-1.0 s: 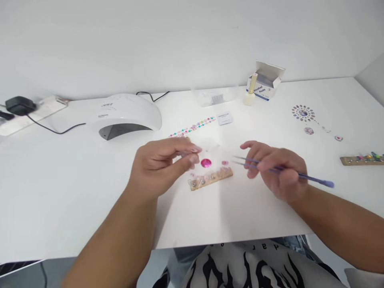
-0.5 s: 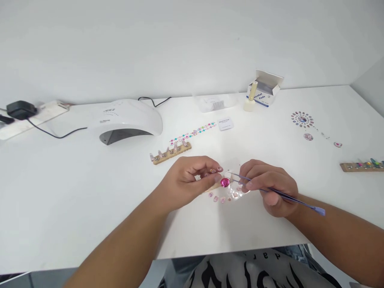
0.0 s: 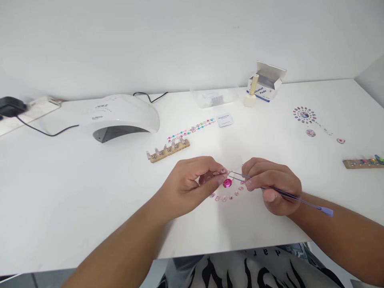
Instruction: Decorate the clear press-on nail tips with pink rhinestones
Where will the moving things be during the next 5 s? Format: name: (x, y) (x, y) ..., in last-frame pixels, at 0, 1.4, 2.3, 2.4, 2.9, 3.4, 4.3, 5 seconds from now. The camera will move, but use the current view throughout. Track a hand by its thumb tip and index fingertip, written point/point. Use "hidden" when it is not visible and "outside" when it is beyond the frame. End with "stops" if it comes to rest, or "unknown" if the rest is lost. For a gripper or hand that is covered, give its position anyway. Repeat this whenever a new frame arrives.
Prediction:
purple tweezers: (282, 193) (279, 184) (276, 178) (276, 178) (276, 178) (275, 177) (274, 178) (271, 169)
clear sheet of pink rhinestones: (227, 184) (226, 186) (226, 187) (226, 187) (226, 187) (226, 188) (226, 183) (214, 156)
left hand: (223, 177)/(225, 181) (221, 180)/(226, 182) (222, 180)/(234, 181) (222, 181)/(235, 181) (223, 181)/(233, 182) (224, 181)/(234, 182) (223, 177)/(229, 180) (200, 156)/(204, 151)
right hand: (267, 201)/(245, 196) (273, 185)/(252, 191) (275, 176)/(253, 189) (275, 175)/(253, 189) (276, 175)/(255, 189) (275, 174)/(253, 188) (273, 171)/(252, 184) (256, 162)/(253, 175)

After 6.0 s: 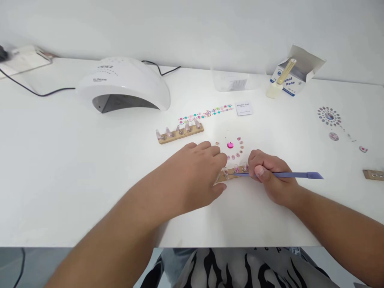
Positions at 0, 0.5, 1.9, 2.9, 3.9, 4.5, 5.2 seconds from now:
purple tweezers: (275, 174) (275, 172) (274, 168) (275, 167) (274, 167) (275, 168) (286, 157)
left hand: (219, 182)/(215, 178) (219, 179)/(220, 173) (216, 172)/(218, 179) stops
right hand: (255, 167)/(254, 181) (256, 164)/(255, 178) (255, 159)/(254, 175) (253, 159)/(253, 175) (254, 157)/(255, 174) (254, 158)/(256, 176) (277, 143)/(269, 161)

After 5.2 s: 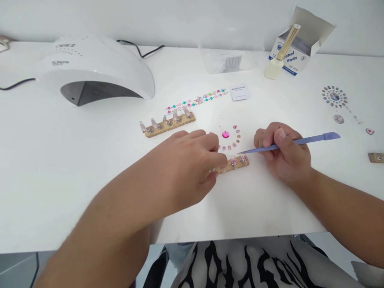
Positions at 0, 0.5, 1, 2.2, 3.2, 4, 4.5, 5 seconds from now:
purple tweezers: (288, 144) (295, 136) (296, 135) (297, 131) (301, 127) (298, 125) (295, 127) (305, 139)
clear sheet of pink rhinestones: (226, 135) (226, 135) (226, 135) (226, 135) (226, 135) (226, 128) (240, 132) (247, 122)
left hand: (209, 168)/(215, 174) (217, 163)/(213, 176) (221, 164)/(219, 177) (221, 162)/(218, 174) (214, 139)/(212, 127) (222, 137)/(220, 123) (221, 131)/(218, 132) (225, 121)/(219, 123)
right hand: (277, 128)/(268, 149) (288, 116)/(275, 138) (290, 114)/(276, 135) (292, 111)/(278, 133) (300, 106)/(283, 128) (301, 106)/(282, 128) (299, 107)/(276, 128) (303, 125)/(275, 139)

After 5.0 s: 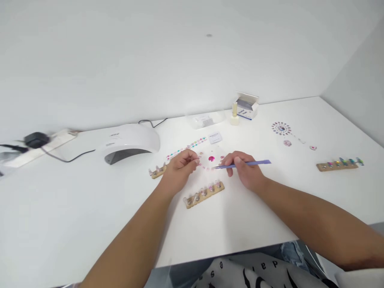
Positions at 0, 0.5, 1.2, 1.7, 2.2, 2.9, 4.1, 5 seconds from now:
purple tweezers: (242, 165) (245, 181) (246, 187) (248, 187) (249, 182) (249, 182) (246, 182) (231, 189)
clear sheet of pink rhinestones: (211, 159) (213, 174) (215, 188) (216, 188) (216, 189) (217, 189) (216, 181) (196, 172)
small pink rhinestone: hidden (208, 165) (209, 176) (211, 176) (211, 177) (212, 176) (211, 179) (196, 194)
left hand: (200, 161)/(197, 162) (200, 172)/(202, 173) (208, 183)/(210, 183) (207, 184)/(215, 179) (206, 183)/(215, 180) (206, 184)/(215, 179) (202, 174)/(205, 167) (184, 202)/(193, 189)
right hand: (236, 157)/(227, 168) (237, 185)/(221, 185) (242, 192)/(225, 192) (243, 190)/(228, 194) (246, 182)/(231, 193) (246, 181)/(232, 193) (245, 177)/(232, 188) (219, 185)/(221, 196)

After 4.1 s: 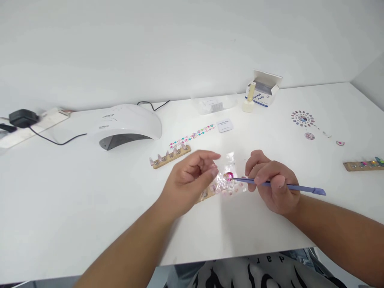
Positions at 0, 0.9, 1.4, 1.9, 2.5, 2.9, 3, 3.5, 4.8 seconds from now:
purple tweezers: (278, 185) (251, 189) (247, 190) (248, 189) (246, 190) (245, 189) (245, 189) (244, 188) (244, 183)
clear sheet of pink rhinestones: (229, 176) (203, 163) stops
wooden stand with clear nail tips: (210, 193) (205, 194) (205, 192) (207, 187) stops
small pink rhinestone: (229, 177) (207, 190) (205, 190) (206, 188) (204, 190) (205, 190) (204, 190) stops
left hand: (214, 168)/(218, 159) (192, 197)/(202, 183) (205, 205)/(213, 181) (203, 194)/(213, 181) (204, 191)/(213, 181) (205, 190)/(213, 177) stops
right hand: (278, 179)/(256, 189) (237, 183)/(236, 195) (235, 187)/(234, 196) (237, 187)/(235, 197) (231, 186)/(231, 198) (228, 186)/(231, 198) (228, 185)/(231, 197) (227, 184)/(230, 196) (227, 177)/(230, 192)

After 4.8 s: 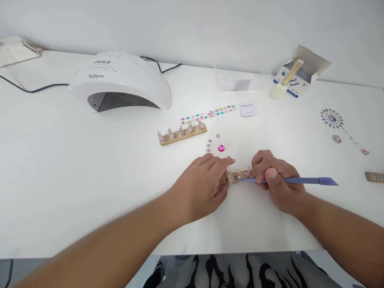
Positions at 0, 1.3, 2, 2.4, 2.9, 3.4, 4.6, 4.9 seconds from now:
purple tweezers: (286, 181) (285, 179) (285, 179) (285, 178) (285, 178) (285, 178) (293, 170) (293, 162)
wooden stand with clear nail tips: (232, 177) (232, 177) (233, 177) (233, 177) (233, 176) (233, 177) (238, 176) (241, 176)
left hand: (222, 180)/(233, 164) (224, 183)/(235, 170) (223, 184)/(232, 170) (223, 184)/(232, 176) (222, 185)/(230, 182) (222, 184)/(230, 181) (226, 186)/(234, 183) (227, 188)/(237, 183)
right hand: (266, 171)/(261, 187) (264, 169)/(261, 187) (265, 168)/(260, 187) (266, 167)/(261, 187) (265, 167)/(261, 187) (266, 167)/(261, 186) (278, 157)/(270, 179) (289, 144)/(275, 168)

